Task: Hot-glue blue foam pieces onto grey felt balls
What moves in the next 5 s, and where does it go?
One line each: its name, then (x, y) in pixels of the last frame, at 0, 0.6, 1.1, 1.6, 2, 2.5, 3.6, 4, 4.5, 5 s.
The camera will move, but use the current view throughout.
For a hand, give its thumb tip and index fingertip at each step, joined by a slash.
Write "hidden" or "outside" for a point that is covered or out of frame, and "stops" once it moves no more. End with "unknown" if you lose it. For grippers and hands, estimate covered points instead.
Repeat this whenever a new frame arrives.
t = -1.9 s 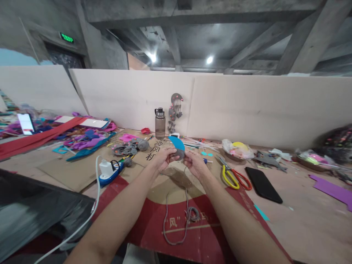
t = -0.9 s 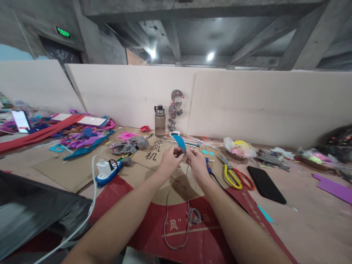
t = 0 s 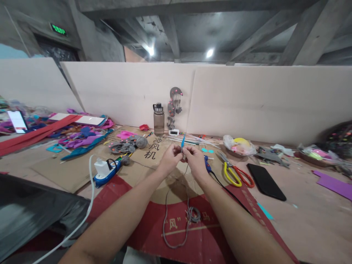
blue foam crescent partly wrapped in grey: (183, 143) (186, 141) (186, 143) (164, 134) (169, 135) (174, 139) (179, 141) (177, 139) stops
dark blue hot glue gun: (207, 163) (207, 163) (207, 163) (207, 163) (198, 158) hidden (191, 150) (192, 150) (193, 150) (199, 149)
left hand: (185, 153)/(181, 151) (181, 149)/(180, 149) (179, 147)/(177, 148) (160, 138)/(157, 140) (164, 139)/(162, 140) (168, 142)/(166, 143) (174, 144)/(172, 146) (172, 143)/(170, 144) (170, 142)/(169, 143) (170, 141)/(168, 143)
right hand: (182, 149)/(183, 151) (183, 149)/(184, 150) (182, 149)/(183, 152) (182, 152)/(185, 155) (201, 166)/(203, 165) unknown

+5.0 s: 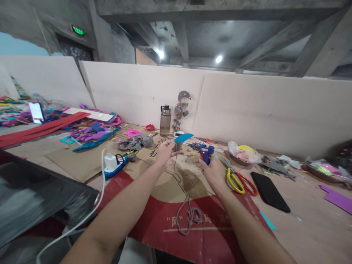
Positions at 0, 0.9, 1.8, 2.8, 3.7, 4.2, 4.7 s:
blue foam crescent partly wrapped in grey: (183, 139) (187, 142) (190, 145) (190, 145) (198, 145) (198, 145) (195, 146)
dark blue hot glue gun: (205, 152) (211, 168) (211, 168) hidden hidden hidden hidden
left hand: (176, 142)/(174, 144) (181, 145)/(180, 145) (183, 146)/(180, 146) (184, 147)/(182, 147) (182, 147)/(178, 153) (182, 148)/(178, 149) (182, 148)/(181, 148)
right hand: (200, 159)/(202, 156) (185, 150)/(187, 150) (193, 149)/(192, 151) (192, 149)/(192, 152) (201, 147)/(204, 152) (200, 147)/(203, 153) (197, 149)/(198, 152)

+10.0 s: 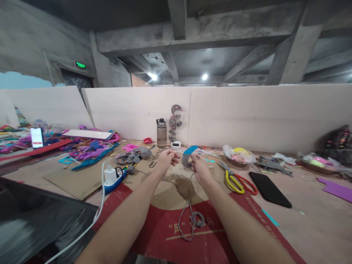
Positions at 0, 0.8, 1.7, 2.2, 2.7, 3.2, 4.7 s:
right hand: (189, 154)/(193, 157) (189, 153)/(193, 157) (189, 153)/(193, 157) (190, 154)/(193, 157) (190, 153)/(193, 157) (190, 153)/(193, 157) (186, 157)/(186, 160)

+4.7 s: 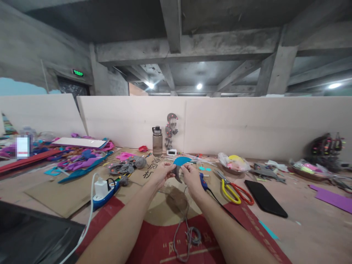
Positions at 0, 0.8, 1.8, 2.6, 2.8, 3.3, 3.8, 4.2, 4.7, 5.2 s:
blue foam crescent partly wrapped in grey: (180, 162) (183, 159) (174, 160) (174, 158) (172, 158) (176, 158) (173, 158) (163, 156) stops
left hand: (177, 165)/(172, 165) (186, 173)/(183, 168) (178, 167)/(175, 167) (175, 163)/(172, 163) (173, 162)/(170, 163) (176, 164)/(175, 164) (174, 163)/(173, 164) (166, 159)/(164, 161) (162, 158)/(160, 160) (163, 157)/(161, 160)
right hand: (181, 166)/(182, 170) (184, 164)/(183, 166) (181, 167)/(181, 169) (181, 166)/(182, 169) (181, 166)/(182, 169) (180, 165)/(180, 165) (179, 169)/(181, 167) (178, 172)/(177, 175) (184, 161)/(187, 166) (185, 162)/(188, 164)

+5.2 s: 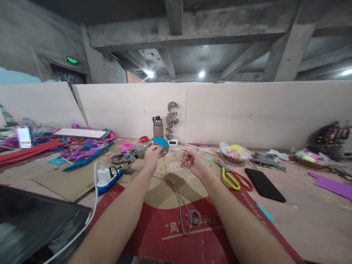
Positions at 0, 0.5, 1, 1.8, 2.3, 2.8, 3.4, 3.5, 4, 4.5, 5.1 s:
blue foam crescent partly wrapped in grey: (162, 143) (163, 143) (163, 143) (162, 143) (161, 141) (162, 141) (165, 144) (164, 144) (161, 144) (171, 146) (173, 147)
dark blue hot glue gun: (203, 168) (203, 168) (203, 168) (203, 168) (201, 157) (199, 148) (183, 143) (177, 130) (187, 135) (190, 154) (190, 156)
left hand: (164, 146)/(162, 149) (164, 146)/(163, 148) (164, 146)/(163, 149) (164, 146)/(163, 148) (162, 145)/(161, 147) (164, 144)/(163, 147) (167, 147)/(166, 149) (167, 147)/(165, 149) (165, 146)/(163, 150) (173, 151)/(171, 154) (175, 153)/(174, 154)
right hand: (186, 150)/(189, 152) (186, 155)/(191, 154) (187, 153)/(192, 155) (178, 154)/(180, 165) unknown

